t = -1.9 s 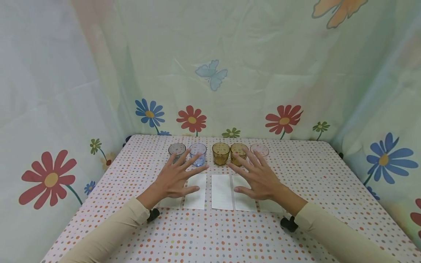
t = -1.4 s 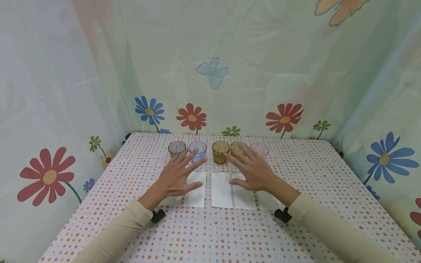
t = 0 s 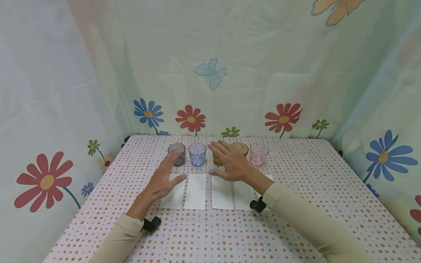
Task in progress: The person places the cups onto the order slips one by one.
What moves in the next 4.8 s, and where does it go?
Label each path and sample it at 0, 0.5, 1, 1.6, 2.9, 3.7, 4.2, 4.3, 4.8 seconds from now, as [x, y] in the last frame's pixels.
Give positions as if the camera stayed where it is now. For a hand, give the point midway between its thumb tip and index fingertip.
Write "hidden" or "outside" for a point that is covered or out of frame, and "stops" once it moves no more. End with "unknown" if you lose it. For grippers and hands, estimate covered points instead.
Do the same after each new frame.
left hand: [192, 163] [186, 159] [182, 154] [179, 150] [173, 147] [172, 145] [172, 146] stops
right hand: [218, 159] [210, 155] [202, 153] [196, 149] [187, 149] [184, 149] stops

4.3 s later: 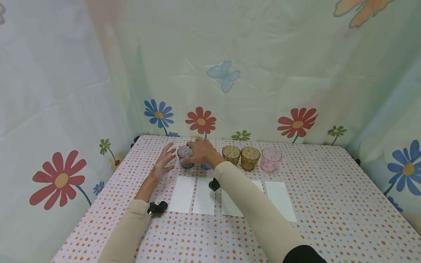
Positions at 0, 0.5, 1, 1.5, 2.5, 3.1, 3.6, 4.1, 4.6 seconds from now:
gray glass cup: [185, 156] [185, 155] [184, 153] [184, 149] [186, 161] [182, 174] [181, 182] stops
left hand: [181, 148] [178, 148] [176, 149] [177, 151] [177, 157] [177, 161] [178, 166] [180, 168] [182, 170]
right hand: [193, 152] [193, 151] [191, 150] [192, 146] [192, 157] [189, 171] [188, 178] stops

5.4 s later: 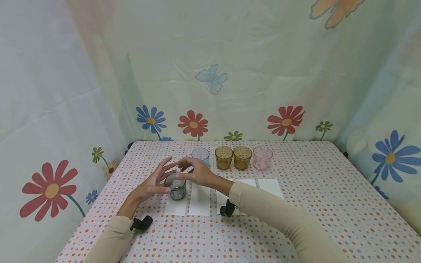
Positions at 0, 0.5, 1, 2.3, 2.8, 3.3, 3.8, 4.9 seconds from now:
left hand: [180, 173] [185, 177] [188, 179] [191, 183] stops
right hand: [186, 170] [192, 164] [198, 158] [202, 153] [203, 151] [205, 150] [207, 150] [206, 155]

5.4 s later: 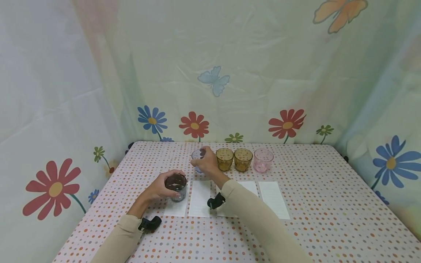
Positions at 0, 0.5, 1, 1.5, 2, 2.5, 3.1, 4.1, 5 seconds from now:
blue glass cup: [199, 161] [199, 160] [201, 162] [199, 166] [198, 172] [198, 178] [199, 183] [198, 188] [199, 188]
right hand: [205, 155] [205, 156] [206, 158] [204, 163] [203, 169] [203, 176] [204, 181] [204, 187] [203, 181]

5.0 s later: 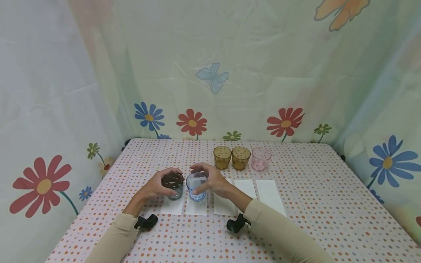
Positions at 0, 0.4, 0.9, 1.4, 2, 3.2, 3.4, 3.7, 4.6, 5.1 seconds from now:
right hand: [201, 179] [202, 176] [202, 174] [211, 164] [225, 159] [232, 153] [230, 153] [230, 152] [228, 149] [228, 150]

